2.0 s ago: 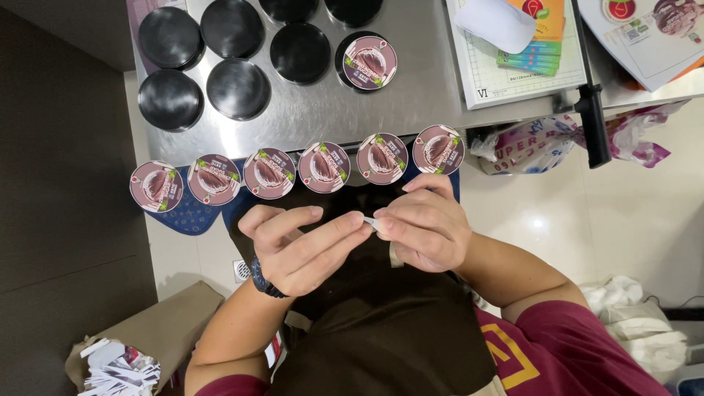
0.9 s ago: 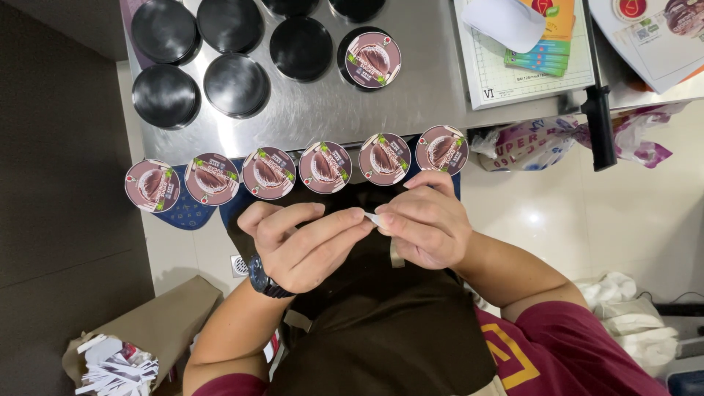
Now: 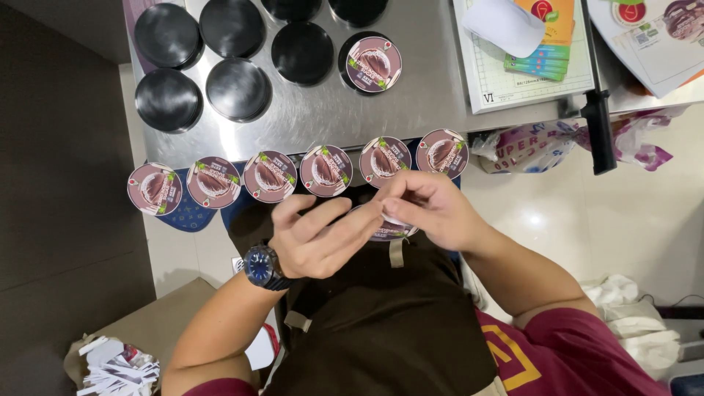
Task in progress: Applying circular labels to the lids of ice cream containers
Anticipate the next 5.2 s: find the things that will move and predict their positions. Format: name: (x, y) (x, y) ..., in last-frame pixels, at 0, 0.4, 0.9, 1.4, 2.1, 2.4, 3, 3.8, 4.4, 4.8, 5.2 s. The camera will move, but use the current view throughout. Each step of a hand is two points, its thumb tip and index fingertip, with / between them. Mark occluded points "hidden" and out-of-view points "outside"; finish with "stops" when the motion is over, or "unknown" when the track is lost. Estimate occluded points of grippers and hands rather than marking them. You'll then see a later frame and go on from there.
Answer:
round chocolate ice cream label: (392, 223) (392, 238) (387, 243) (391, 197) (454, 181) (506, 165) (496, 147) stops
round chocolate ice cream label: (374, 64) (374, 64) (374, 64) (374, 64) (374, 64) (374, 64) (374, 64) (374, 64) (376, 62) (370, 49) (439, 140)
white label backing paper: hidden hidden hidden (438, 138) (503, 26) stops
left hand: (374, 221)/(377, 221) (381, 213)/(396, 231) (383, 209)/(398, 223) (355, 223)/(357, 225) (433, 174)/(429, 171) (479, 163)/(485, 135) (489, 136)/(504, 115) (483, 138)/(492, 115) (386, 73)/(364, 32) (378, 60)/(368, 20) (431, 126)/(435, 102)
right hand: (387, 203)/(387, 215) (397, 232)/(392, 228) (400, 220)/(400, 235) (476, 141)/(467, 123) (477, 210)/(458, 142) (517, 158)/(519, 162) (504, 138)/(505, 141) (533, 139)/(513, 147) (547, 155)/(534, 158) (552, 164)/(543, 165) (492, 170)/(519, 142)

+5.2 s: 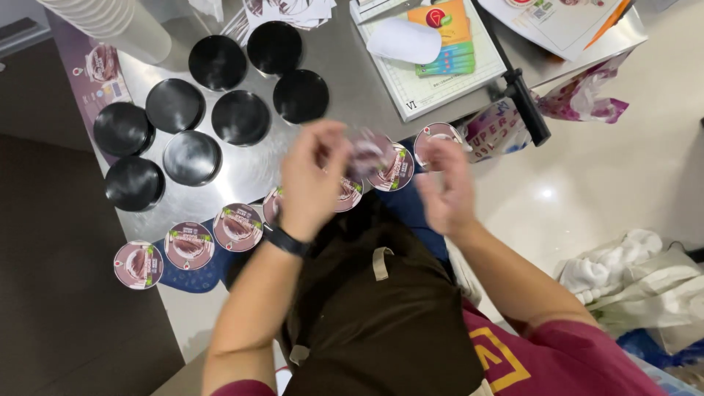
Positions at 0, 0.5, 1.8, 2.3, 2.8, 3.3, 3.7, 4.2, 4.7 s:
round chocolate ice cream label: (366, 155) (348, 208) (324, 239) (327, 239) (325, 236) (325, 235) (327, 235) (330, 234) (350, 234)
left hand: (347, 147)/(342, 127) (333, 198)/(338, 197) (286, 285)/(320, 258) (295, 281)/(322, 258) (288, 278)/(320, 253) (298, 266)/(318, 250) (301, 264)/(319, 252) (296, 269)/(325, 248) (327, 237)/(336, 233)
right hand: (418, 170)/(432, 139) (350, 195)/(349, 193) (330, 252)/(331, 247) (333, 255)/(335, 248) (334, 251)/(334, 243) (333, 249)/(335, 241) (334, 249)/(337, 243) (338, 246)/(338, 239) (346, 225)/(342, 219)

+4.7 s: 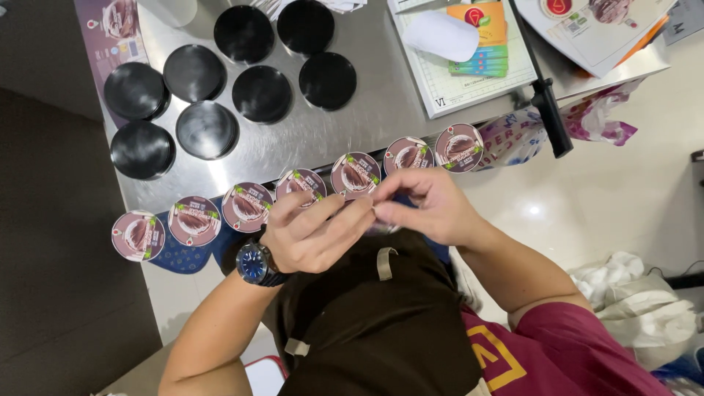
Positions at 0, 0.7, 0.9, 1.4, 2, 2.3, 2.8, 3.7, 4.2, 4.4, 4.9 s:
round chocolate ice cream label: (380, 221) (322, 187) (294, 192) (286, 229) (312, 266) (379, 273) (382, 246) (400, 251) (401, 235) (401, 236) (398, 219)
black round container lid: (328, 80) (328, 80) (328, 80) (329, 92) (407, 257) (399, 242) (399, 233) (397, 215) stops
white label backing paper: hidden (494, 6) (442, 35) (450, 39) (450, 39) (450, 39) hidden hidden hidden hidden hidden
left hand: (366, 219)/(373, 217) (274, 194)/(286, 206) (268, 192)/(266, 197) (244, 237)/(240, 242) (283, 260)/(276, 264) (361, 257)/(356, 254) (366, 230)/(363, 229) (391, 233)/(388, 232) (377, 234)/(374, 237) (379, 235)/(376, 239) (379, 219)/(373, 224)
right hand: (379, 211)/(375, 205) (494, 30)/(490, 28) (399, 71)/(411, 50) (323, 117)/(344, 94) (400, 281)/(421, 257) (400, 270)/(406, 241) (405, 261)/(404, 229) (422, 239)/(422, 238) (426, 230)/(424, 233) (425, 231)/(424, 233) (419, 212)/(422, 214)

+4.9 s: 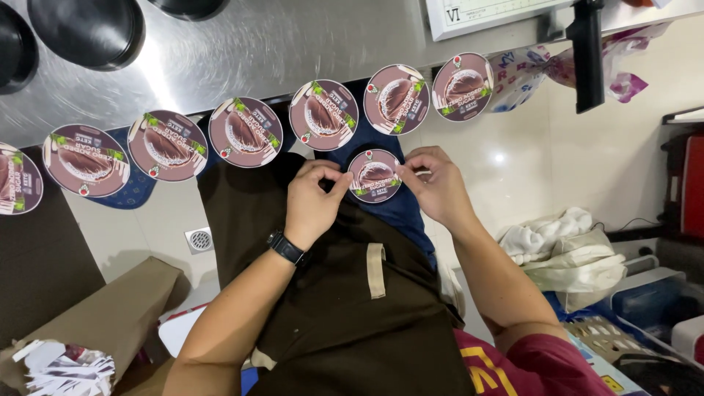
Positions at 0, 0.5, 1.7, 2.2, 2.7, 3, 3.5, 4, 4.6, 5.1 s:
round chocolate ice cream label: (374, 176) (374, 175) (374, 174) (374, 174) (373, 174) (365, 176) (347, 187) (341, 188) stops
black round container lid: (373, 171) (373, 171) (373, 171) (373, 171) (373, 171) (366, 176) (347, 188) (340, 190) stops
left hand: (350, 175)/(343, 181) (349, 172)/(343, 179) (349, 171)/(344, 178) (350, 171)/(344, 178) (351, 172)/(342, 177) (346, 169)/(338, 167) (319, 169)/(319, 178) (312, 172)/(315, 175) (313, 174)/(315, 179) (313, 175)/(313, 186)
right hand: (400, 169)/(404, 170) (399, 168)/(405, 170) (398, 168)/(404, 170) (398, 167)/(403, 170) (398, 167)/(410, 158) (383, 177)/(384, 147) (365, 172)/(366, 164) (329, 221)/(355, 163) (324, 193)/(343, 158) (330, 170)/(342, 157)

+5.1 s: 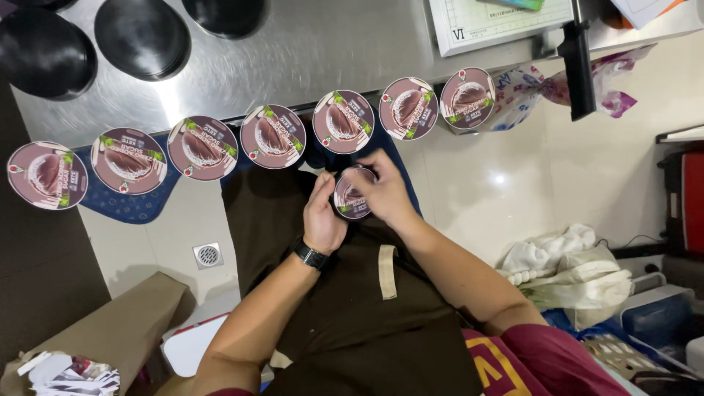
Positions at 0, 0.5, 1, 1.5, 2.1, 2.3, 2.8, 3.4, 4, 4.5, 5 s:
round chocolate ice cream label: (468, 99) (468, 99) (468, 99) (468, 99) (468, 99) (468, 99) (468, 99) (467, 96) (471, 98) (400, 203) (378, 187)
round chocolate ice cream label: (354, 194) (358, 202) (366, 212) (362, 55) (354, 35) stops
black round container lid: (354, 194) (358, 201) (367, 211) (360, 56) (354, 35) stops
black round container lid: (224, 8) (224, 8) (224, 8) (224, 8) outside (271, 111) (370, 188) (378, 173) stops
left hand: (330, 179)/(330, 189) (332, 182)/(335, 188) (347, 192)/(347, 200) (320, 190)/(334, 209) (326, 195)/(334, 207) (299, 193)/(331, 200) (371, 185)/(354, 163) (373, 170)/(349, 154) (348, 169)/(342, 166) (347, 189)/(353, 193) (354, 192)/(350, 196)
right hand: (346, 174)/(356, 163) (359, 225)/(360, 168) (355, 199)/(376, 188) (332, 102)/(355, 9) (204, 33)/outside (270, 151)/(291, 116) (505, 107)/(514, 91) (484, 86)/(491, 78) (498, 86)/(497, 86) (425, 189)/(422, 187) (402, 181)/(403, 175)

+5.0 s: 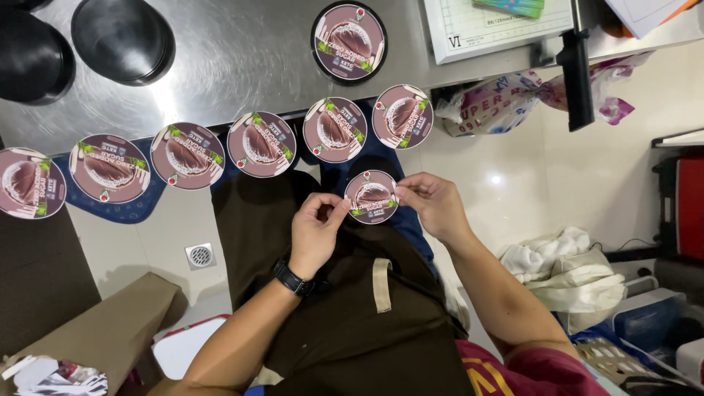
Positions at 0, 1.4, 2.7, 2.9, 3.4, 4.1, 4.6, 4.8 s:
round chocolate ice cream label: (372, 197) (372, 182) (372, 182) (374, 181) (347, 193) (355, 195) stops
black round container lid: (371, 176) (371, 176) (371, 176) (371, 176) (347, 194) (355, 195) stops
left hand: (346, 202)/(342, 206) (350, 182)/(346, 187) (352, 179)/(347, 186) (350, 179)/(337, 185) (321, 176)/(322, 180) (328, 179)/(331, 185) (327, 184)/(331, 190) (334, 184)/(336, 190)
right hand: (396, 190)/(397, 184) (395, 173)/(399, 175) (395, 173)/(398, 174) (395, 172)/(407, 167) (345, 223)/(365, 173) (338, 202)/(368, 171) (352, 174)/(358, 178) (362, 173)/(363, 176)

